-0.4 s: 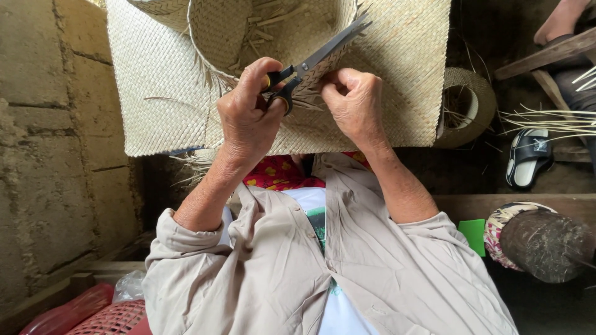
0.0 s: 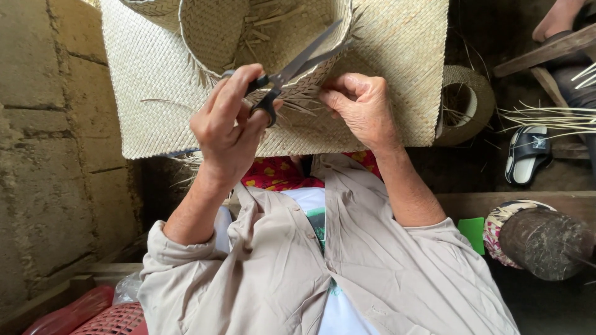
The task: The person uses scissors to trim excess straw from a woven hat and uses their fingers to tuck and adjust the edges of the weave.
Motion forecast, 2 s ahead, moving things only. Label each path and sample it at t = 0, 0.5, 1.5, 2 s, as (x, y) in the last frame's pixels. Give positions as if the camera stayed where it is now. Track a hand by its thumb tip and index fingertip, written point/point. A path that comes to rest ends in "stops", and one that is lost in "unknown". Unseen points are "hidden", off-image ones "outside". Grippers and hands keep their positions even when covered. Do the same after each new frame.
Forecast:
black-handled scissors: (277, 81) (283, 139) (290, 131) (292, 128)
left hand: (276, 101)/(255, 75) (281, 165)/(283, 142) (286, 161)/(290, 151) (283, 158)/(287, 159)
right hand: (319, 93)/(324, 99) (310, 97)/(313, 90) (321, 99)/(322, 93) (319, 100)/(318, 94)

